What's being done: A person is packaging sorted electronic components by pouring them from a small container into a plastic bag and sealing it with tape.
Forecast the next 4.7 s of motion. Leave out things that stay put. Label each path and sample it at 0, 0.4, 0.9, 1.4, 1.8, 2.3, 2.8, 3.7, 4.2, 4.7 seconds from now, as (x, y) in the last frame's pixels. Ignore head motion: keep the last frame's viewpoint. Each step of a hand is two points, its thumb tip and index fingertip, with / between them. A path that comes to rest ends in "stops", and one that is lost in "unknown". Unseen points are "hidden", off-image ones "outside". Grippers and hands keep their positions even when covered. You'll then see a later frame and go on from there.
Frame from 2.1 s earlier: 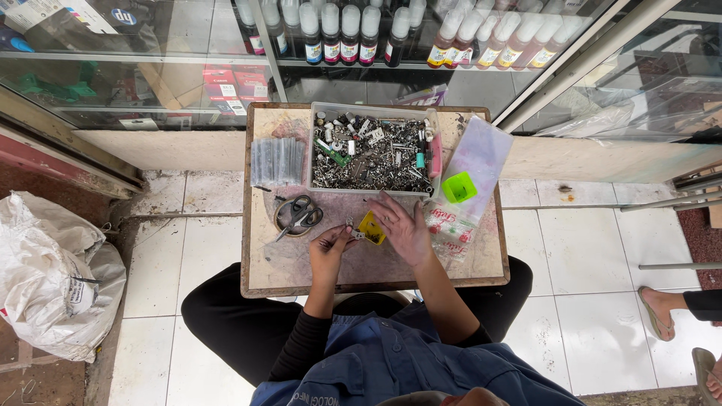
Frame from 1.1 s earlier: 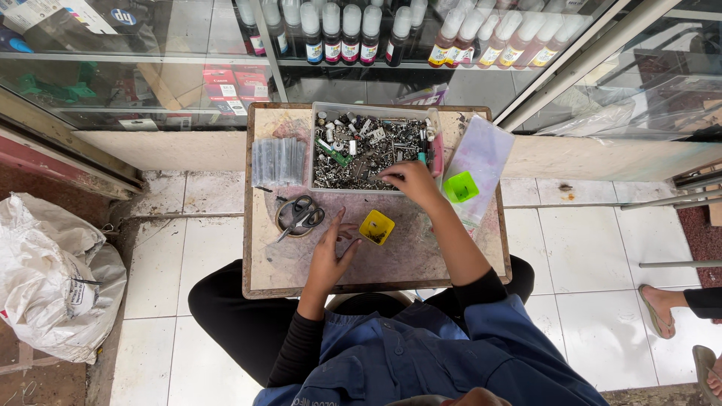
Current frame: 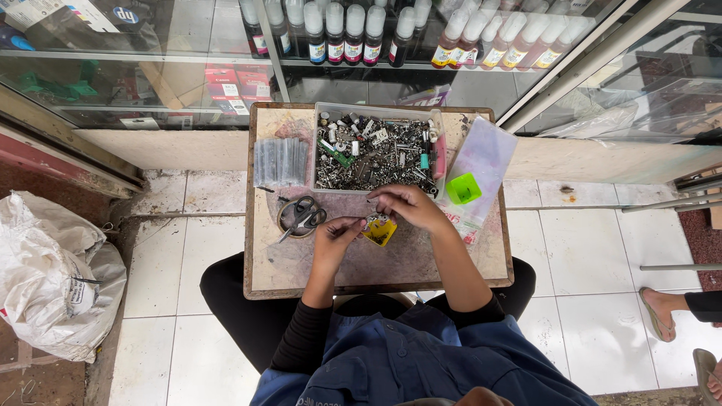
silver metal magnet with clinging screws: (380, 217) (368, 226) (368, 227) (368, 230) (363, 236) (367, 239) (371, 243) (354, 234) (366, 239) (372, 184)
left hand: (365, 221)/(365, 221) (364, 232)/(362, 230) (359, 233)/(358, 232) (359, 233)/(358, 233) (364, 236)/(362, 237) (363, 238)/(363, 239) (365, 245)/(366, 245) (345, 236)/(345, 239) (361, 243)/(359, 242) (348, 237)/(350, 230)
right hand: (381, 199)/(370, 194) (376, 229)/(377, 221) (395, 214)/(387, 207) (372, 235)/(369, 220) (370, 235)/(369, 236) (372, 238)/(376, 239) (377, 245)/(376, 241) (400, 218)/(396, 210) (366, 235)/(363, 226) (374, 184)/(371, 180)

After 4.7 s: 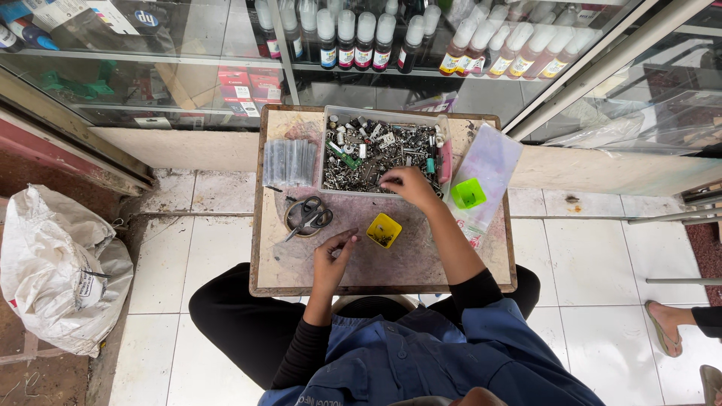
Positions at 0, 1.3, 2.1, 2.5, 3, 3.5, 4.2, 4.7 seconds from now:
silver metal magnet with clinging screws: (380, 187) (385, 222) (369, 239) (369, 238) (365, 236) (361, 233) (372, 234) (368, 237)
left hand: (355, 237)/(357, 231) (360, 229)/(360, 225) (368, 231)/(364, 231) (366, 228)/(363, 229) (361, 228)/(360, 229) (356, 228)/(354, 230) (368, 231)/(364, 229) (365, 229)/(362, 230)
right hand: (382, 187)/(380, 183) (376, 211)/(373, 208) (373, 234)/(378, 238) (375, 235)/(374, 236) (385, 228)/(380, 229) (414, 218)/(387, 200) (374, 233)/(375, 235) (373, 231)/(373, 238)

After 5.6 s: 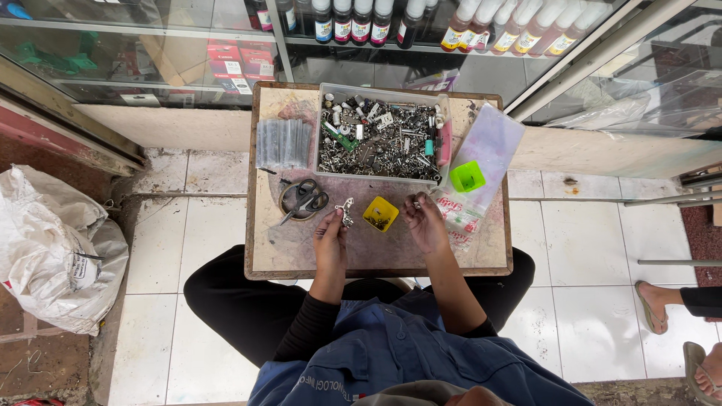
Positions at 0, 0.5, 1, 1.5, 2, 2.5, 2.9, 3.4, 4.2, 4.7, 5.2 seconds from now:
silver metal magnet with clinging screws: (345, 212) (345, 213) (356, 214) (361, 216) (362, 222) (364, 223) (358, 222) (358, 220) (365, 218) stops
left hand: (339, 210)/(341, 213) (339, 212)/(341, 215) (351, 214)/(350, 212) (358, 217)/(355, 217) (357, 215)/(355, 217) (360, 218)/(357, 218) (352, 216)/(350, 218) (353, 215)/(352, 217) (360, 220)/(358, 221) (365, 218)/(361, 219) (365, 220)/(364, 219)
right hand: (420, 199)/(420, 204) (424, 199)/(410, 187) (375, 215)/(369, 209) (364, 219)/(369, 223) (367, 217)/(368, 224) (368, 216)/(370, 229) (392, 201)/(386, 203) (396, 207)/(374, 188) (367, 217)/(369, 217) stops

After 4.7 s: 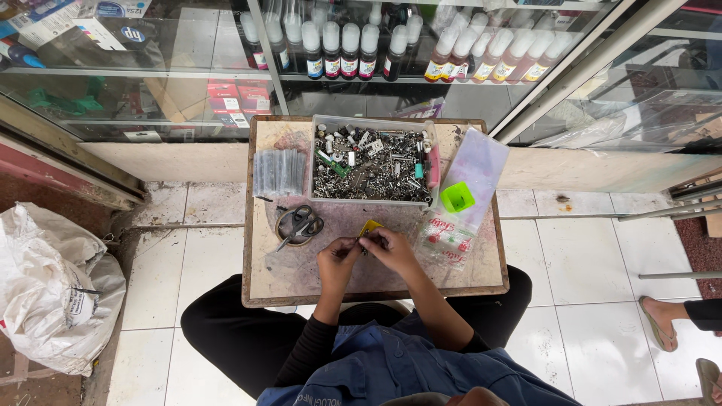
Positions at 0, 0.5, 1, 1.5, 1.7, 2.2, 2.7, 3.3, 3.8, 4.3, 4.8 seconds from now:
right hand: (364, 241)/(366, 243) (365, 241)/(367, 244) (370, 238)/(369, 239) (427, 214)/(395, 196) (410, 226)/(373, 204) (357, 245)/(361, 239) (361, 242)/(367, 246) (391, 230)/(382, 211) (390, 227)/(364, 216) (355, 244)/(358, 243) (359, 235)/(364, 244)

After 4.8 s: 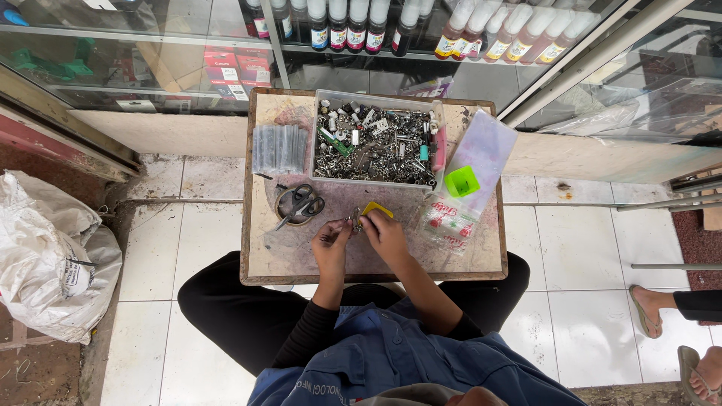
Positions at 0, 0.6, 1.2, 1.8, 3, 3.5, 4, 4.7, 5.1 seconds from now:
silver metal magnet with clinging screws: (355, 222) (352, 223) (354, 223) (356, 223) (358, 222) (357, 218) (364, 227) (404, 167) (390, 170)
left hand: (351, 220)/(349, 221) (347, 220)/(346, 222) (352, 220)/(349, 222) (351, 220)/(349, 222) (355, 222)/(353, 224) (349, 218)/(347, 218) (350, 221)/(343, 210) (338, 222)/(336, 212) (336, 222)/(336, 213)
right hand: (361, 216)/(366, 225) (387, 201)/(388, 218) (383, 209)/(378, 204) (360, 217)/(360, 222) (360, 227)/(361, 228) (372, 211)/(372, 204) (365, 221)/(362, 214) (405, 171)/(402, 165) (389, 169)/(387, 168)

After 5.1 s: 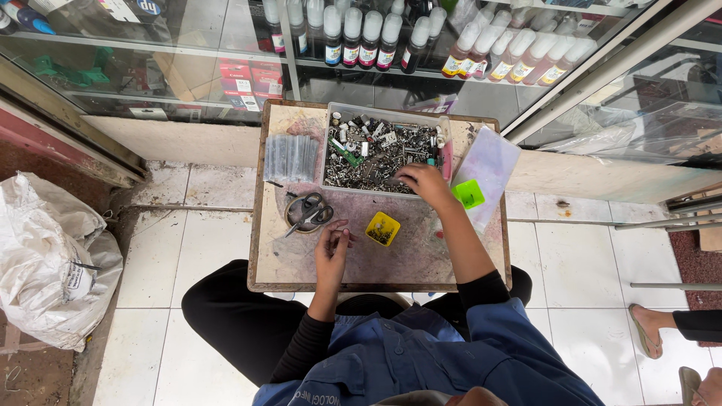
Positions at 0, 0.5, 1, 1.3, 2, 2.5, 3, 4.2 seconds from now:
silver metal magnet with clinging screws: (399, 180) (394, 189) (396, 187) (407, 176) (385, 234) (372, 221) (361, 216) (370, 222)
left hand: (346, 230)/(347, 221) (349, 229)/(351, 222) (350, 229)/(353, 223) (348, 230)/(351, 224) (378, 230)/(375, 228) (359, 218)/(360, 224) (349, 216)/(351, 220) (364, 224)/(362, 219)
right hand: (399, 180)/(397, 178) (396, 190)/(393, 189) (397, 186)/(394, 187) (406, 171)/(407, 165) (381, 223)/(376, 212) (380, 229)/(378, 223) (397, 199)/(397, 198) (384, 222)/(380, 215)

